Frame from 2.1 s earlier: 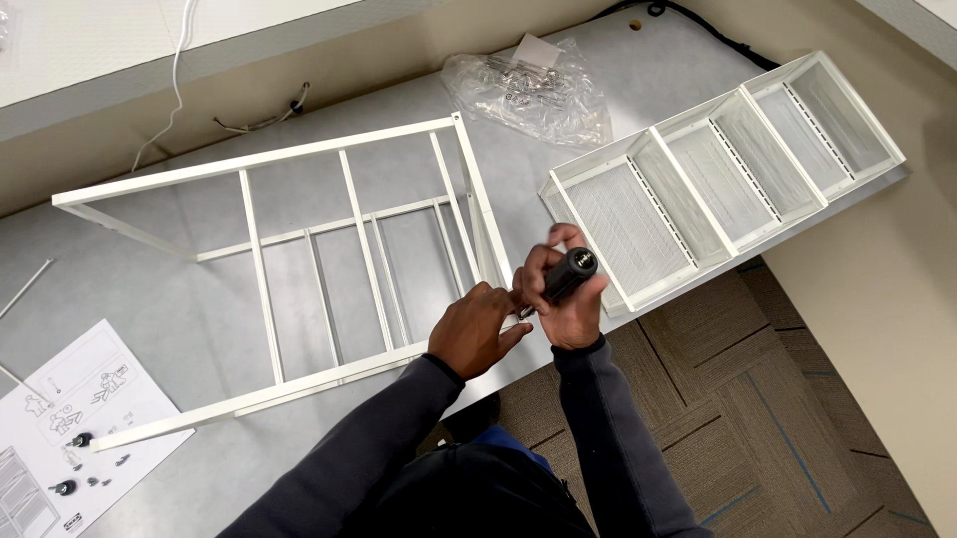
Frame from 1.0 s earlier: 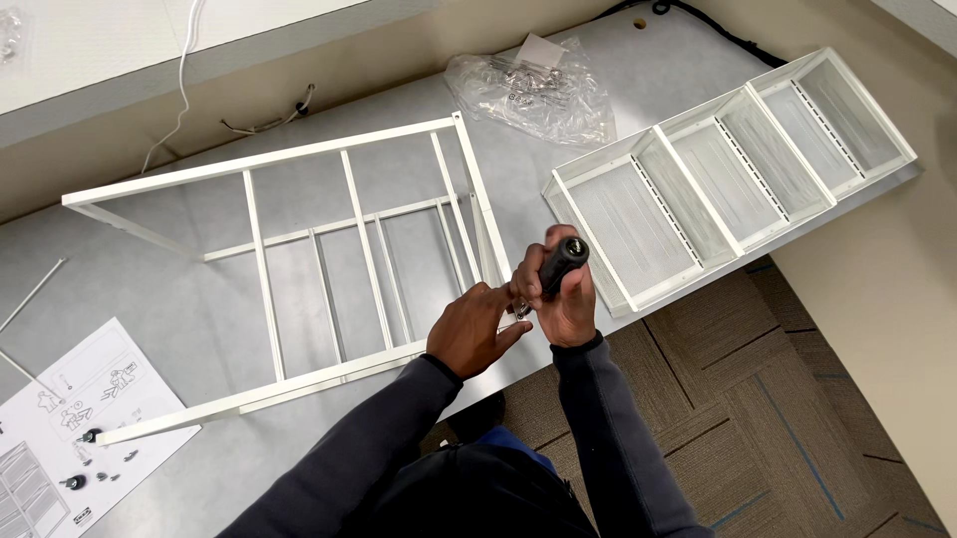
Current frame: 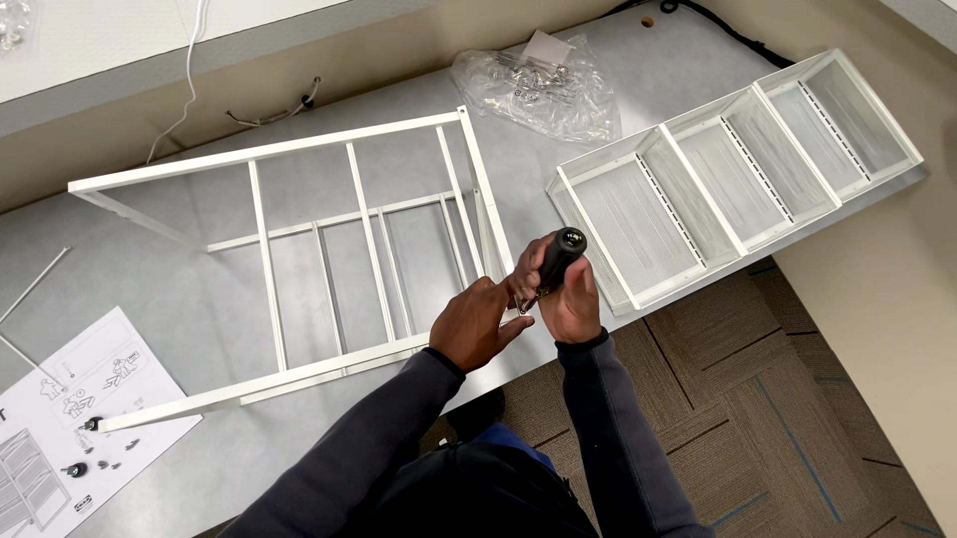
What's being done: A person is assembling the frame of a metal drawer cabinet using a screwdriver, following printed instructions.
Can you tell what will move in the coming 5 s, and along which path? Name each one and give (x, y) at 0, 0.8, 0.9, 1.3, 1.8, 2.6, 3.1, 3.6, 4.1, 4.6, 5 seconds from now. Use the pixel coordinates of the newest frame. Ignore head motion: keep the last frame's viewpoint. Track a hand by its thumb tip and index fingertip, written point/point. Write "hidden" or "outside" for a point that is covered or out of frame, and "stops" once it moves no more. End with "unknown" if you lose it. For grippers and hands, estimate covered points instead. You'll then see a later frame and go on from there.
black-handled screwdriver: (556, 262) (554, 274) (554, 278) (553, 275) (557, 265) (551, 268) (564, 283) (563, 277) stops
right hand: (578, 263)/(539, 256) (590, 263)/(538, 265) (588, 271)/(541, 256) (575, 275)/(543, 258) (580, 259)/(545, 255) (583, 264)/(541, 252) (601, 273)/(553, 258) (587, 275)/(560, 262) (602, 269)/(557, 262) (583, 273)/(559, 244) (593, 266)/(553, 247)

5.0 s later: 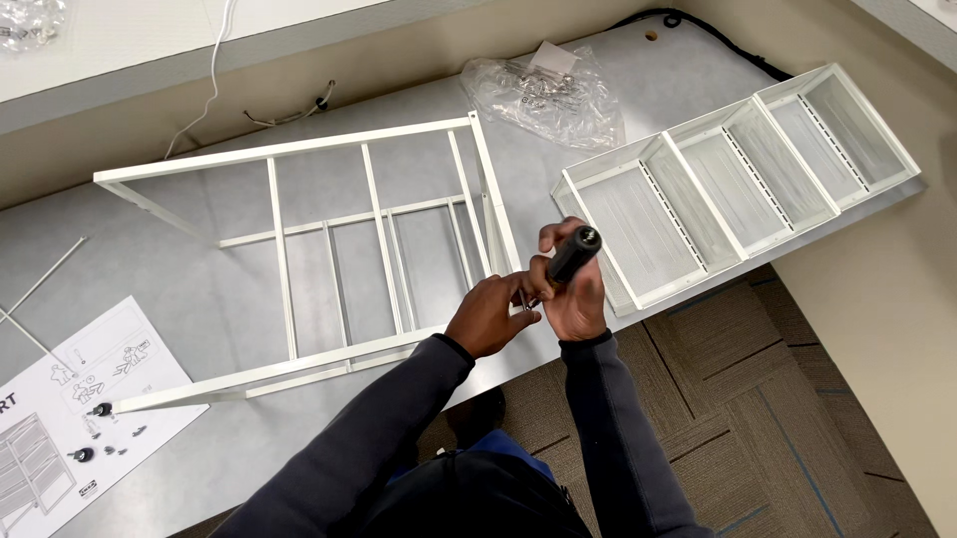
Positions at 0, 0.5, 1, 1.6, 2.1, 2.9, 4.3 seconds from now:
black-handled screwdriver: (568, 260) (563, 269) (576, 259) (584, 254) (564, 255) (593, 250) (536, 263)
left hand: (540, 316)/(529, 302) (537, 315)/(527, 304) (536, 317)/(528, 302) (537, 317)/(530, 303) (537, 316)/(528, 304) (538, 319)/(530, 306) (474, 397)/(470, 395)
right hand: (597, 256)/(558, 238) (596, 252)/(555, 249) (604, 258)/(569, 237) (599, 252)/(571, 244) (596, 257)/(549, 244) (629, 243)/(586, 241) (502, 266)/(523, 264)

